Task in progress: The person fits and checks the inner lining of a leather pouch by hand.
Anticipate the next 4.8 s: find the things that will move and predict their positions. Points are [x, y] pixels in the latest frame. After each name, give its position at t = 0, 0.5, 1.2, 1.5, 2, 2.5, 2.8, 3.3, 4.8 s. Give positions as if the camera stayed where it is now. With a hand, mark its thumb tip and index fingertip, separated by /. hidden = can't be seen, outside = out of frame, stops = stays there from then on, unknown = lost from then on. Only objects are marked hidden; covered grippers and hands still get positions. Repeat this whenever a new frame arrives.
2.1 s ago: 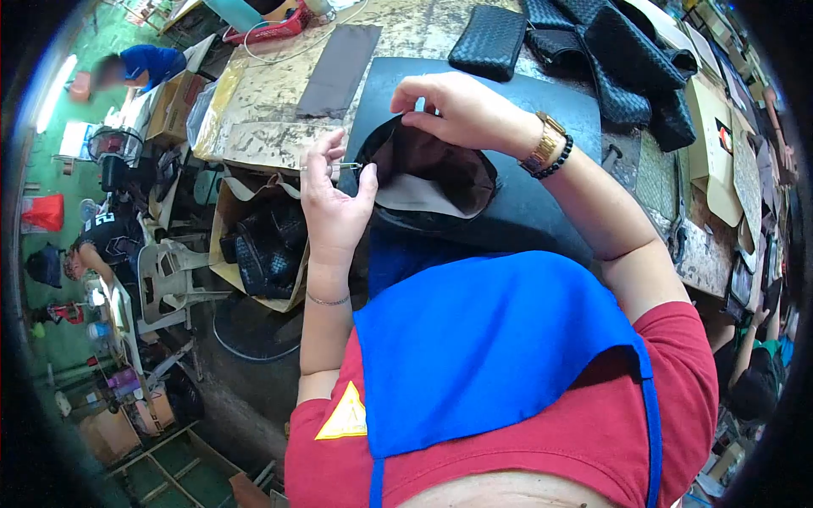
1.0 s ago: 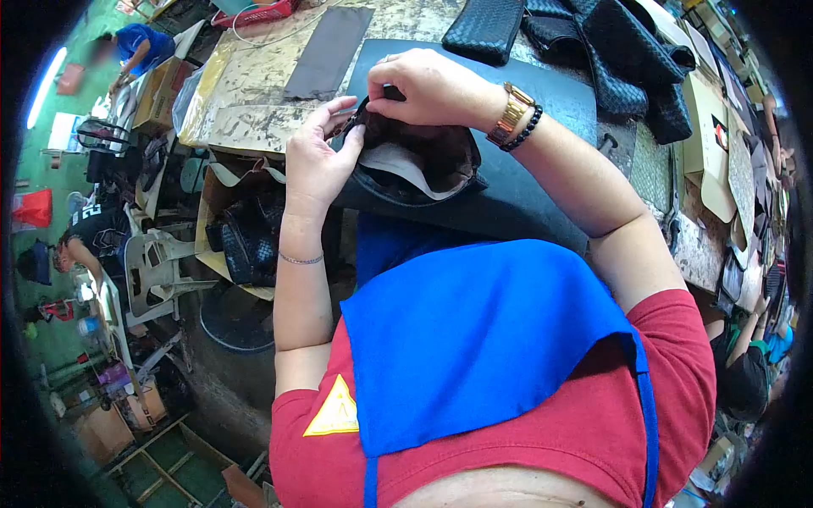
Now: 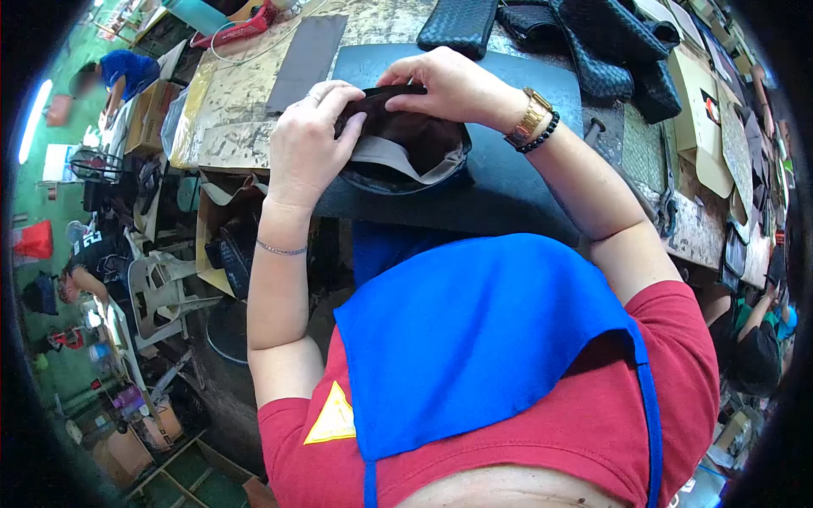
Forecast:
black leather pouch with brown lining: [404, 144] [415, 146] [416, 155] [419, 148] [415, 152] [425, 130] [432, 114] [427, 108] [423, 107]
left hand: [361, 114]/[356, 96] [393, 110]/[382, 106] [394, 116]/[386, 116] [382, 108]/[373, 108] [379, 112]/[370, 112] [401, 106]/[388, 89] [432, 152]/[432, 146] [401, 86]/[386, 93] [382, 76]/[377, 78]
right hand: [392, 102]/[384, 82] [408, 86]/[416, 93] [402, 91]/[412, 98] [382, 96]/[392, 89] [377, 88]/[387, 88] [394, 75]/[403, 73] [424, 69]/[432, 69] [460, 107]/[466, 76] [473, 93]/[475, 93]

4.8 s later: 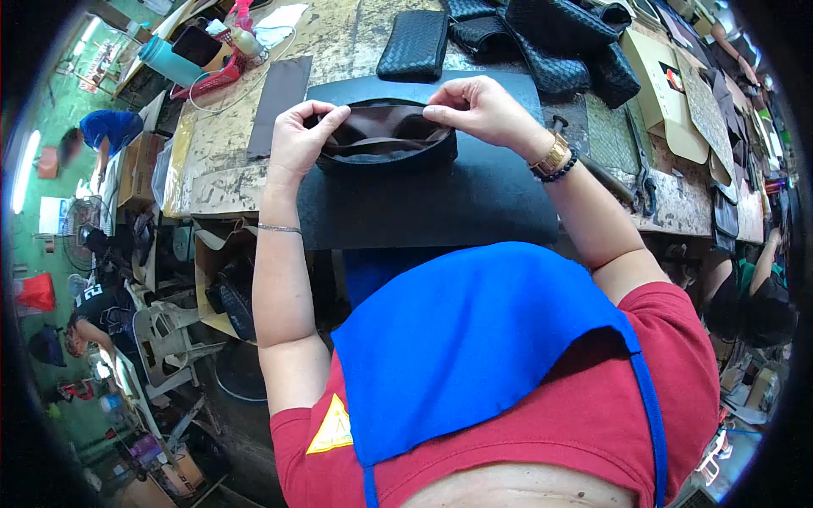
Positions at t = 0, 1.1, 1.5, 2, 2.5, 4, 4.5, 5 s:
black leather pouch with brown lining: [385, 135] [397, 148] [383, 154] [383, 157] [383, 158] [386, 147] [388, 151] [390, 153]
left hand: [344, 112]/[341, 114] [386, 141]/[375, 135] [375, 120]/[367, 123] [375, 122]/[370, 119] [376, 122]/[368, 122] [346, 120]/[344, 120] stops
right hand: [427, 114]/[431, 114] [428, 125]/[435, 123] [425, 131]/[429, 130] [416, 126]/[421, 128] [406, 125]/[409, 125] [388, 110]/[393, 110] [381, 113]/[382, 109] [372, 113]/[375, 108]

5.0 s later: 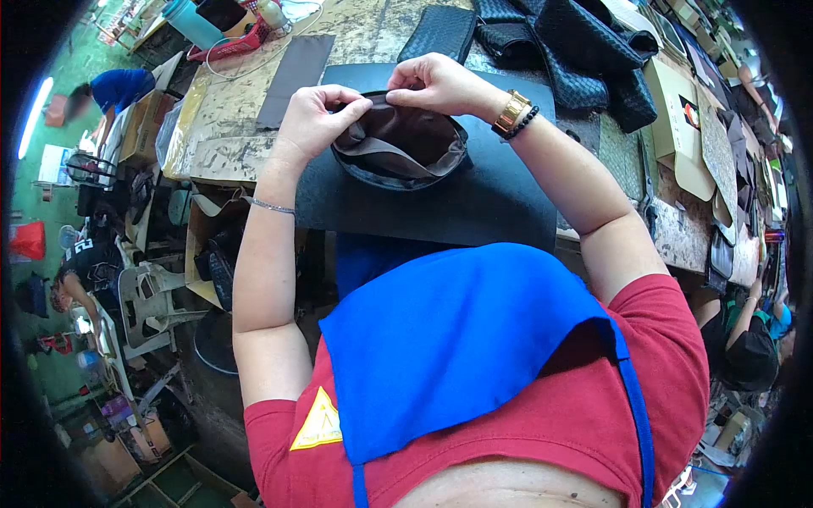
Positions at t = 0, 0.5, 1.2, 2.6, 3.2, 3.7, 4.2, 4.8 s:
black leather pouch with brown lining: [400, 142] [404, 138] [409, 140] [410, 148] [412, 147] [403, 130] [379, 150] [358, 154]
left hand: [365, 103]/[364, 103] [355, 112]/[350, 107] [359, 120]/[351, 115] [363, 118]/[337, 100] [354, 118]/[337, 93] [352, 78]/[312, 48] [338, 169]/[321, 135] [321, 158]/[330, 139]
right hand: [389, 100]/[392, 95] [388, 97]/[391, 90] [391, 98]/[392, 91] [369, 109]/[371, 102] [369, 108]/[370, 101] [379, 58]/[377, 48] [436, 150]/[431, 98] [353, 146]/[361, 138]

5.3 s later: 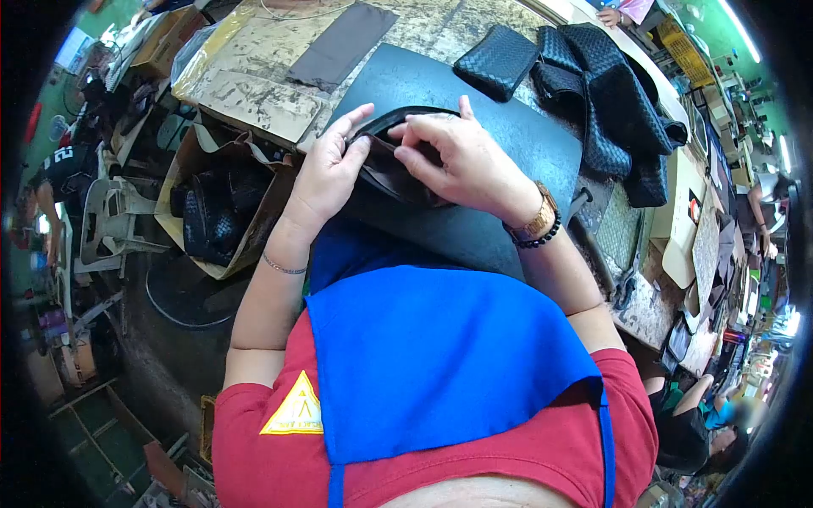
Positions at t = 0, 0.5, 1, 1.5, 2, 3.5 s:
black leather pouch with brown lining: [400, 159] [413, 159] [413, 161] [412, 161] [415, 169] [420, 170]
left hand: [368, 137]/[374, 110] [369, 142]/[373, 107] [363, 146]/[376, 109] [368, 144]/[378, 106] [379, 141]/[386, 106] [394, 134]/[410, 91]
right hand: [404, 158]/[413, 153] [409, 118]/[418, 117] [410, 119]/[421, 118] [410, 124]/[420, 124] [411, 128]/[420, 127] [438, 128]/[449, 128]

